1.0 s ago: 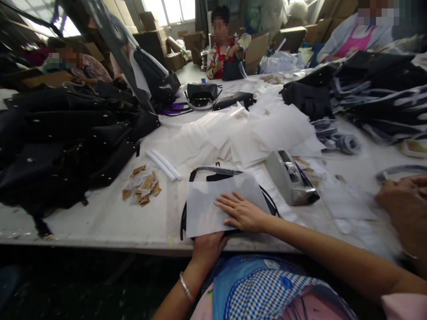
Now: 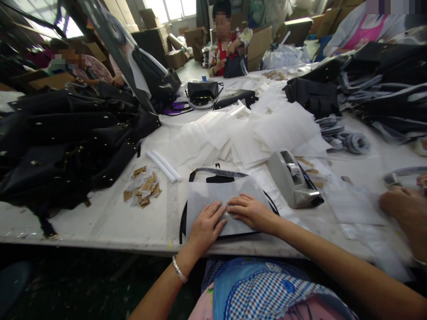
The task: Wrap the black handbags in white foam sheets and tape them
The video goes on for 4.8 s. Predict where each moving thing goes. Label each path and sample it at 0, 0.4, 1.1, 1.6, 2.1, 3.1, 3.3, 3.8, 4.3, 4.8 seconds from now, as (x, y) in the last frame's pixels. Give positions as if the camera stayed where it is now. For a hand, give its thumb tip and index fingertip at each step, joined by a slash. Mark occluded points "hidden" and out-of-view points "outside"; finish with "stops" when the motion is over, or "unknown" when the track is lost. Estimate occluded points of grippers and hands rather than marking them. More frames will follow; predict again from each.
thin white foam sheet: (223, 208) (223, 209) (225, 209) (223, 191) (220, 190) (228, 209) (229, 211) (224, 218) stops
left hand: (223, 222)/(226, 207) (222, 222)/(226, 210) (222, 230)/(225, 211) (214, 207)/(220, 203) (215, 200)/(210, 197) (227, 233)/(228, 209) stops
right hand: (234, 216)/(227, 212) (236, 220)/(227, 217) (238, 229)/(226, 210) (242, 207)/(231, 198) (234, 195)/(236, 193) (231, 200)/(235, 194) (226, 185)/(224, 175) (227, 174)/(222, 168) (217, 179)/(217, 174) (212, 172)/(209, 171)

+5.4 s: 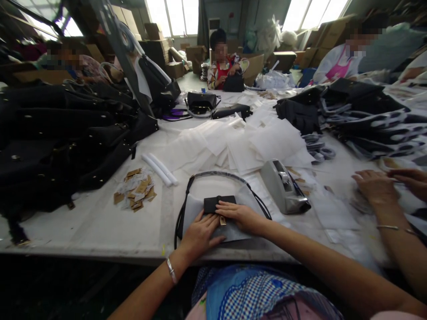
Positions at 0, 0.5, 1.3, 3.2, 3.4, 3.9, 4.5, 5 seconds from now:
folded white foam pad: hidden hidden hidden (226, 126) (231, 200) (230, 221) (223, 210) (222, 223)
left hand: (225, 238)/(224, 218) (221, 239)/(224, 226) (223, 237)/(227, 226) (218, 236)/(225, 226) (218, 236)/(225, 224) (220, 239)/(222, 233) (219, 238)/(224, 227) (220, 239)/(220, 242)
right hand: (233, 218)/(214, 212) (229, 223)/(215, 216) (224, 224)/(222, 223) (232, 130)/(226, 125) (225, 203)/(209, 188) (240, 216)/(225, 207) (230, 223)/(219, 207) (220, 238)/(209, 222)

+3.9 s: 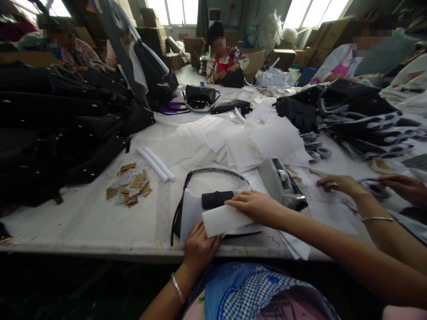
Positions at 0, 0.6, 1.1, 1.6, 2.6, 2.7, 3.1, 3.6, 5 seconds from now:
folded white foam pad: (228, 218) (222, 206) (219, 220) (220, 219) (213, 219) (213, 219) (221, 217) (223, 217) (224, 219)
white foam roll: (159, 164) (159, 164) (159, 164) (159, 164) (153, 162) (152, 151) (223, 195) (244, 240) hidden
left hand: (217, 235)/(220, 230) (217, 234)/(222, 224) (217, 235)/(218, 238) (222, 236)/(222, 215) unknown
right hand: (238, 212)/(223, 203) (229, 220)/(218, 203) (217, 234)/(206, 218) (219, 224)/(209, 218) (160, 169)/(164, 167) (166, 166)/(168, 165) (264, 208)/(253, 197) (270, 242)/(262, 235) (275, 243)/(271, 231)

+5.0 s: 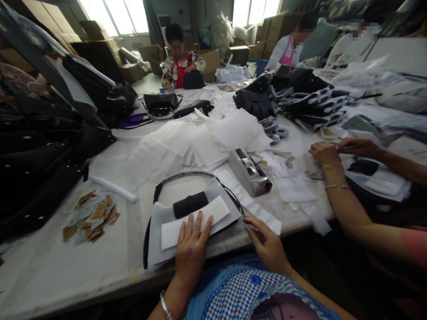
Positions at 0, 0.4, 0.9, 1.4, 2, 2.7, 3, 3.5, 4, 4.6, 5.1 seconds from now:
black handbag with strap: (193, 220) (191, 220) (186, 218) (181, 217) (180, 216) (183, 215) (184, 215) (184, 220) (185, 225) (179, 222) (179, 222)
thin white foam sheet: (160, 222) (158, 221) (153, 222) (147, 221) (146, 221) (147, 221) (145, 229) stops
folded white foam pad: (195, 223) (191, 224) (182, 220) (172, 219) (171, 218) (178, 217) (183, 219) (184, 226) (184, 233) (179, 228) (179, 228)
long white foam strip: (252, 204) (252, 204) (252, 204) (246, 202) (235, 214) (219, 196) (212, 188) (202, 178) (201, 191) (200, 188) (206, 214)
left hand: (200, 234)/(211, 218) (198, 235)/(208, 220) (197, 230)/(194, 215) (186, 227)/(180, 211) (185, 226)/(178, 210) (188, 227)/(192, 211) (191, 229)/(203, 215) unknown
right hand: (247, 230)/(243, 219) (233, 224)/(229, 213) (221, 218)/(224, 206) (246, 205)/(242, 202) (230, 217)/(228, 218) unknown

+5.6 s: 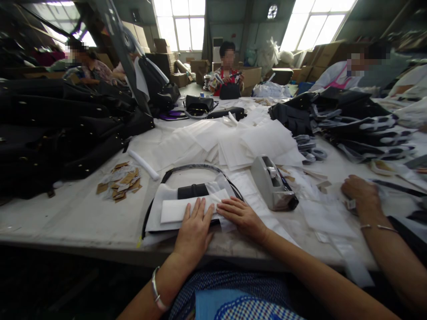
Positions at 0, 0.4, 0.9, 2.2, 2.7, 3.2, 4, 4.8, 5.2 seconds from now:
long white foam strip: (220, 201) (218, 200) (220, 200) (222, 202) (225, 205) (226, 207) (224, 210) (225, 205) (224, 204)
left hand: (210, 226)/(213, 205) (221, 215)/(219, 201) (216, 217)/(222, 204) (217, 219)/(223, 205) (217, 218)/(223, 205) (217, 219)/(223, 206) (216, 218)/(218, 209) (215, 219)/(221, 208) (215, 219)/(222, 208)
right hand: (230, 216)/(216, 212) (230, 218)/(219, 213) (210, 190)/(202, 184) (244, 242)/(231, 233) (234, 239)/(227, 238) (242, 251)/(232, 251) (220, 204)/(220, 205) (281, 177)/(278, 178) (274, 170)/(276, 177)

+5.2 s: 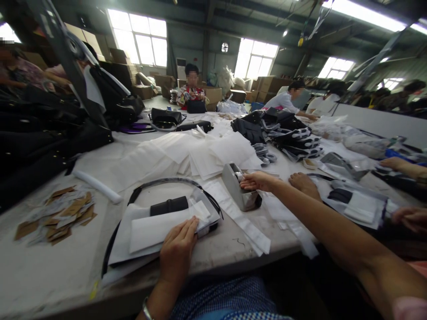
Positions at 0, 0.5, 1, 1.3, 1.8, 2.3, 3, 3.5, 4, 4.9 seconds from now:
black handbag with strap: (167, 223) (167, 223) (167, 223) (167, 223) (167, 223) (167, 223) (167, 223) (167, 223) (167, 223) (177, 210)
thin white foam sheet: (128, 224) (128, 224) (128, 224) (128, 224) (128, 224) (128, 224) (128, 224) (128, 224) (128, 224) (146, 216)
folded white foam pad: (168, 227) (168, 227) (168, 227) (168, 227) (168, 227) (168, 227) (168, 227) (168, 227) (168, 227) (180, 210)
long white foam strip: (200, 214) (201, 214) (201, 214) (201, 215) (198, 218) (200, 219) (199, 217) (196, 217) (193, 218) (200, 190)
piece of clear tape: (243, 182) (263, 213) (264, 214) (246, 220) (198, 216) (194, 220) (193, 210) hidden hidden hidden
left hand: (192, 232)/(199, 219) (194, 232)/(198, 219) (194, 233)/(198, 219) (192, 233)/(194, 219) (193, 233)/(194, 219) (193, 231)/(193, 219) (193, 233)/(196, 220) (197, 234)/(198, 229) (185, 237)/(189, 224) (156, 243)/(161, 227)
right hand: (241, 174)/(243, 180) (261, 204)/(262, 211) (264, 211)/(264, 214) (252, 219)/(249, 220) (201, 221)/(206, 214) (196, 220)/(198, 213) (190, 203)/(193, 196) unknown

